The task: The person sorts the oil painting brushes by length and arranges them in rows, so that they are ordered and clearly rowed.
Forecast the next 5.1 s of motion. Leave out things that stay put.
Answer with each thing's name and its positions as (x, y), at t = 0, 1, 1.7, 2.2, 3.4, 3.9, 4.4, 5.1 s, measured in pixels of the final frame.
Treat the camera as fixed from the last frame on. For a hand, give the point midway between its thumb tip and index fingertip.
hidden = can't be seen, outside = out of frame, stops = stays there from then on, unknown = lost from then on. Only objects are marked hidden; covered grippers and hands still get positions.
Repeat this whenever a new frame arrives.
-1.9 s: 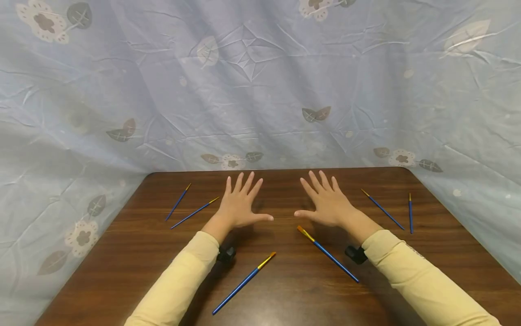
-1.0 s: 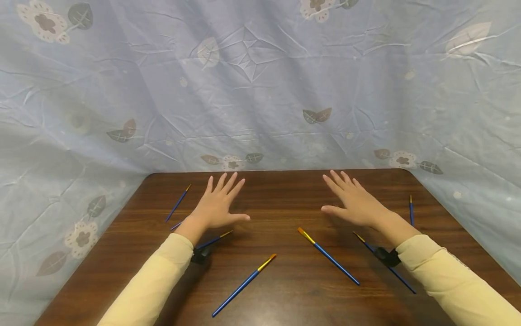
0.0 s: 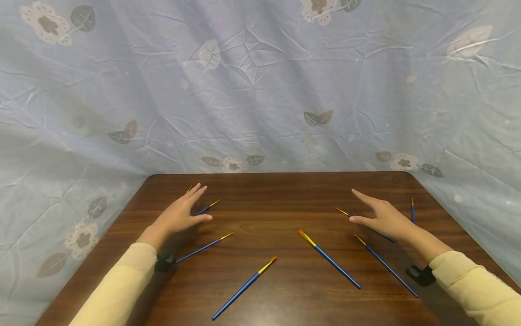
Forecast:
thin blue paintbrush: (200, 212) (200, 212) (200, 212) (199, 223) (200, 223) (201, 218) (215, 211) (239, 204)
thin blue paintbrush: (366, 225) (366, 225) (366, 225) (371, 229) (372, 229) (368, 220) (353, 208) (328, 199)
left hand: (209, 201) (196, 210) (197, 213) (197, 214) (197, 214) (199, 209) (214, 201) (238, 191)
right hand: (349, 203) (359, 215) (356, 220) (358, 223) (359, 222) (355, 213) (340, 200) (317, 187)

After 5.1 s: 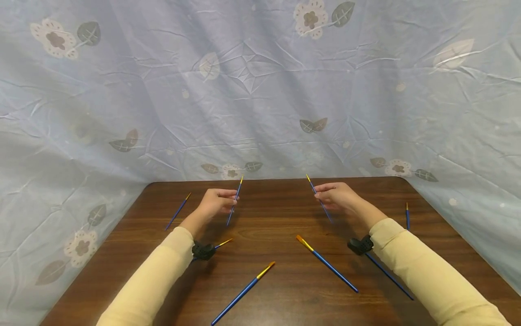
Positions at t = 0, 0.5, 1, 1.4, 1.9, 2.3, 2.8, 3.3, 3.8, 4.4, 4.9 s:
thin blue paintbrush: (235, 200) (250, 195) (261, 196) (267, 198) (272, 197) (271, 198) stops
thin blue paintbrush: (319, 198) (306, 194) (297, 196) (290, 197) (290, 197) (288, 198) (288, 198) stops
left hand: (236, 197) (251, 191) (261, 193) (267, 193) (272, 195) (270, 197) stops
right hand: (313, 192) (303, 188) (294, 189) (288, 190) (287, 192) (286, 195) stops

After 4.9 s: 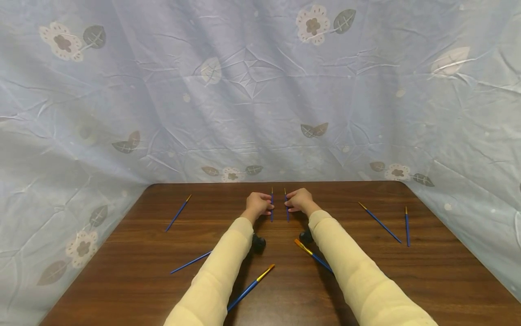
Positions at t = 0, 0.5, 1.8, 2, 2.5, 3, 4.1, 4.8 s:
left hand: (272, 202) (272, 201) (260, 200) (255, 205) (238, 219) (222, 230) (205, 249) (208, 252)
right hand: (284, 201) (285, 199) (304, 192) (309, 193) (325, 199) (346, 213) (372, 255) (368, 261)

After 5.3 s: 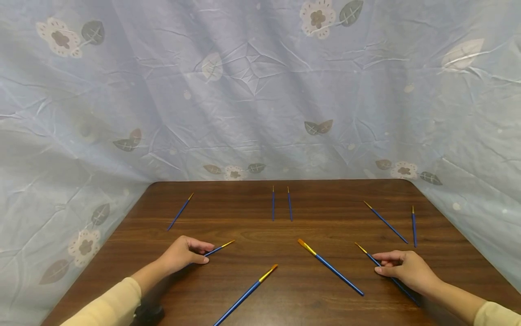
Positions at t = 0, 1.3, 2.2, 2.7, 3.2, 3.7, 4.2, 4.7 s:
medium-length blue paintbrush: (205, 255) (206, 254) (212, 246) (222, 236) (233, 224) (244, 214) (250, 206) (255, 203)
medium-length blue paintbrush: (388, 273) (386, 268) (379, 254) (366, 232) (350, 215) (333, 204) (320, 196) (315, 198)
left hand: (212, 253) (211, 251) (218, 240) (227, 227) (236, 214) (246, 205) (251, 197) (255, 197)
right hand: (372, 263) (373, 263) (369, 246) (356, 223) (340, 207) (327, 195) (316, 189) (312, 190)

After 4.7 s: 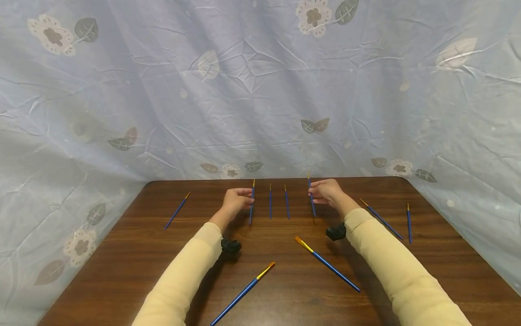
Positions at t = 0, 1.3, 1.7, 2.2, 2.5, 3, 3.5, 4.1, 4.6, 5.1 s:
medium-length blue paintbrush: (312, 197) (298, 199) (299, 200) stops
right hand: (309, 188) (297, 193) stops

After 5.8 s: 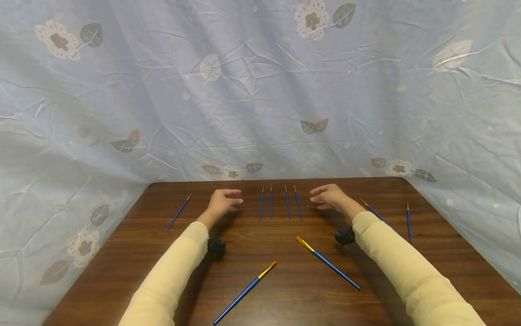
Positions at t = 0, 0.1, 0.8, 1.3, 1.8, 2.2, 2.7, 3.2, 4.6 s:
left hand: (241, 196) (239, 196) (218, 193) (198, 195) (176, 198) (173, 203) (177, 205) (180, 207) (182, 209)
right hand: (310, 196) (312, 195) (334, 194) (352, 195) (369, 197) (374, 201) (372, 205) (370, 209) (370, 211)

